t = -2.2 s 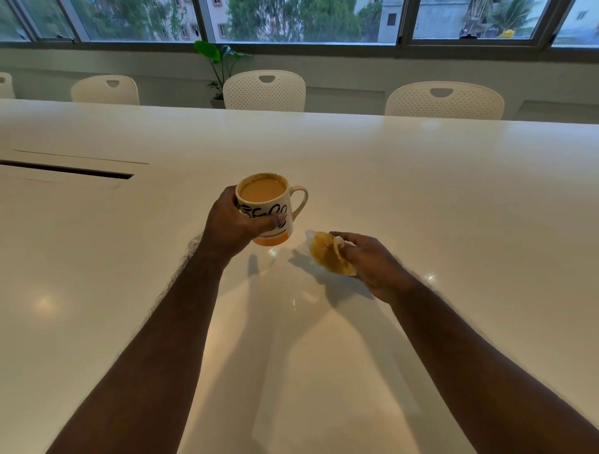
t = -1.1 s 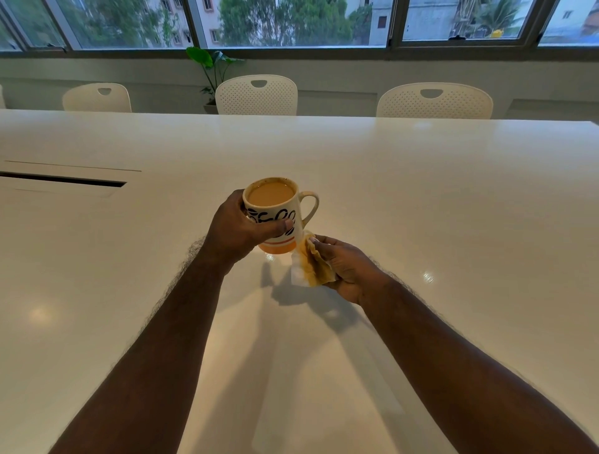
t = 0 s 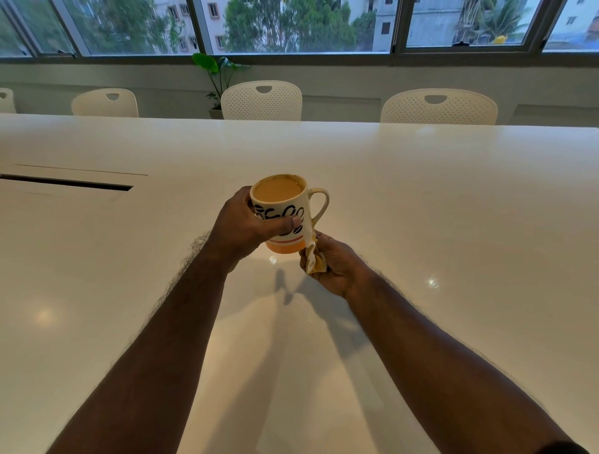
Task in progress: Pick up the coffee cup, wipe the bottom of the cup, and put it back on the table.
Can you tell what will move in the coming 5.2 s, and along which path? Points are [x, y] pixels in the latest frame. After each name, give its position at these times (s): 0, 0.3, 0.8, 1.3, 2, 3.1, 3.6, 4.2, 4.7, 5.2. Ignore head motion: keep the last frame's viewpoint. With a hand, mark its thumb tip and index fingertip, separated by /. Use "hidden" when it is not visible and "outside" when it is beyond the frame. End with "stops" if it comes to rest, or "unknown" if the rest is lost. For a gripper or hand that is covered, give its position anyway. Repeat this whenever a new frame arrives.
white and orange coffee mug: [283, 214] [289, 212] [289, 210] [283, 207] [287, 210] [292, 205] [286, 208] [282, 228] [292, 246] [290, 249]
crumpled stained paper towel: [314, 255] [308, 256] [285, 261] [288, 271] [323, 260] [299, 255] [290, 269] [388, 253] [433, 272] [438, 280]
left hand: [296, 220]/[274, 190] [302, 217]/[279, 186] [303, 214]/[279, 182] [297, 212]/[273, 181] [301, 213]/[277, 184] [306, 210]/[281, 179] [299, 213]/[277, 181] [295, 238]/[272, 206] [304, 257]/[282, 226] [304, 260]/[281, 229]
right hand: [304, 236]/[296, 235] [296, 226]/[289, 224] [281, 225]/[272, 225] [283, 254]/[277, 250] [315, 243]/[310, 241] [294, 215]/[286, 210] [284, 247]/[278, 243] [382, 238]/[378, 231] [432, 249]/[418, 242] [435, 258]/[422, 249]

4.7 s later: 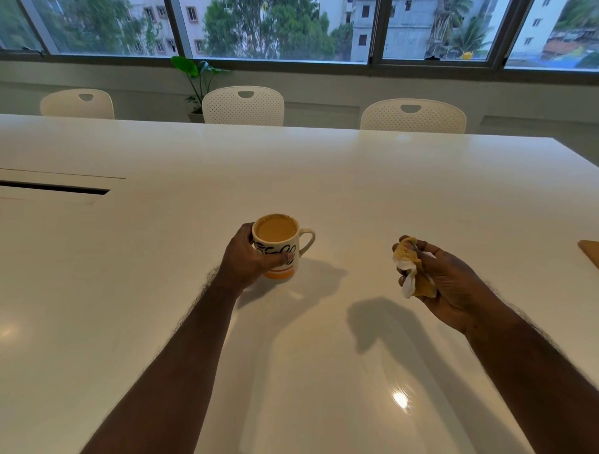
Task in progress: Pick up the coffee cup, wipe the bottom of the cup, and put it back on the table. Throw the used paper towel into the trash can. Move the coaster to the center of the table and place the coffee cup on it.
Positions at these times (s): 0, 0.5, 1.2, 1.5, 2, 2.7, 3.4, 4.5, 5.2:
crumpled stained paper towel: [413, 269] [417, 277] [407, 308] [453, 332] outside outside outside hidden hidden
left hand: [291, 258]/[268, 228] [290, 261]/[266, 232] [324, 243]/[303, 206] [416, 288]/[396, 239] outside/[594, 293] outside outside outside outside
right hand: [411, 247]/[399, 241] [414, 256]/[402, 248] [406, 301]/[405, 282] [457, 327]/[453, 305] outside outside outside outside outside

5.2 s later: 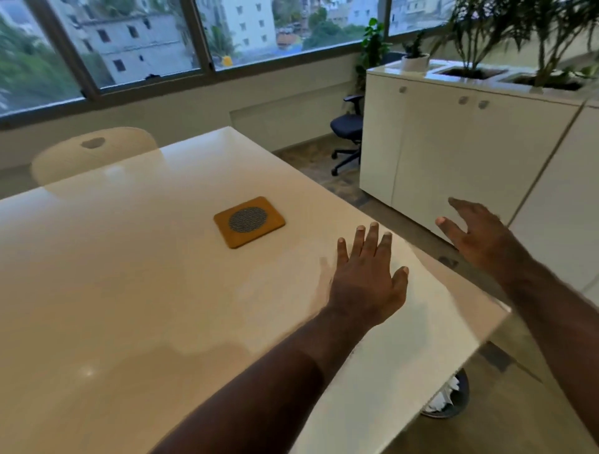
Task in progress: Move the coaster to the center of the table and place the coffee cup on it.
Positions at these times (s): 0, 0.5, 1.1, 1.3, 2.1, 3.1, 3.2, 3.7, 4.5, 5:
square wooden coaster with mesh center: [249, 221] [249, 221] [249, 221] [249, 221] [249, 221] [246, 221] [247, 221] [244, 222] [119, 295] [47, 393]
left hand: [397, 265]/[380, 229] [199, 285]/[176, 252] [5, 372]/outside outside [57, 335]/[23, 315] [229, 242]/[223, 245] [230, 241]/[222, 243] [226, 238]/[215, 242] [81, 333]/[69, 330] outside
right hand: [433, 219]/[444, 200] [237, 264]/[266, 222] [43, 352]/[88, 290] outside/[49, 314] [84, 326]/[113, 274] [265, 215]/[284, 210] [268, 214]/[286, 211] [262, 218]/[277, 220] [143, 293]/[167, 286] [60, 398]/[104, 364]

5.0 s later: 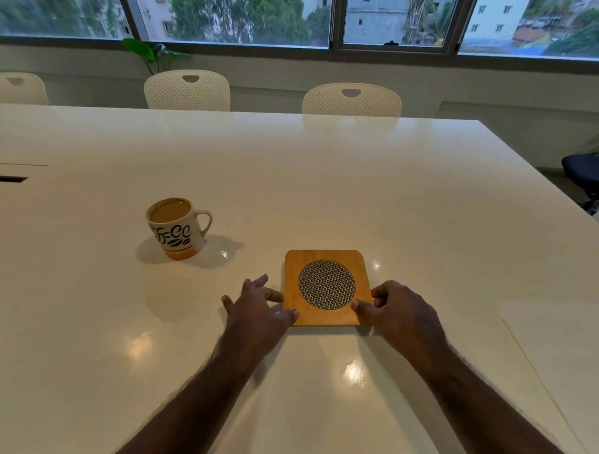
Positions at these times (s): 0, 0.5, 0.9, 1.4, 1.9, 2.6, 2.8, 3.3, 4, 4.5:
white and orange coffee mug: [176, 229] [176, 229] [176, 229] [176, 229] [176, 229] [180, 230] [181, 230] [202, 216] [305, 262] [324, 277]
square wooden coaster with mesh center: [327, 286] [321, 306] [322, 308] [319, 312] stops
left hand: [295, 307]/[281, 297] [288, 327]/[277, 314] [290, 325]/[279, 311] [276, 313]/[261, 288] [174, 247]/[122, 228] [186, 241]/[161, 221] [185, 241]/[160, 221] [207, 227]/[179, 205] [317, 275]/[281, 243] [338, 291]/[300, 256]
right hand: [350, 300]/[371, 293] [342, 318]/[365, 311] [343, 319]/[367, 313] [341, 305]/[360, 293] [236, 247]/[245, 218] [208, 215]/[207, 215] [211, 214]/[207, 215] [238, 201]/[231, 201] [347, 253]/[340, 246] [367, 268]/[360, 259]

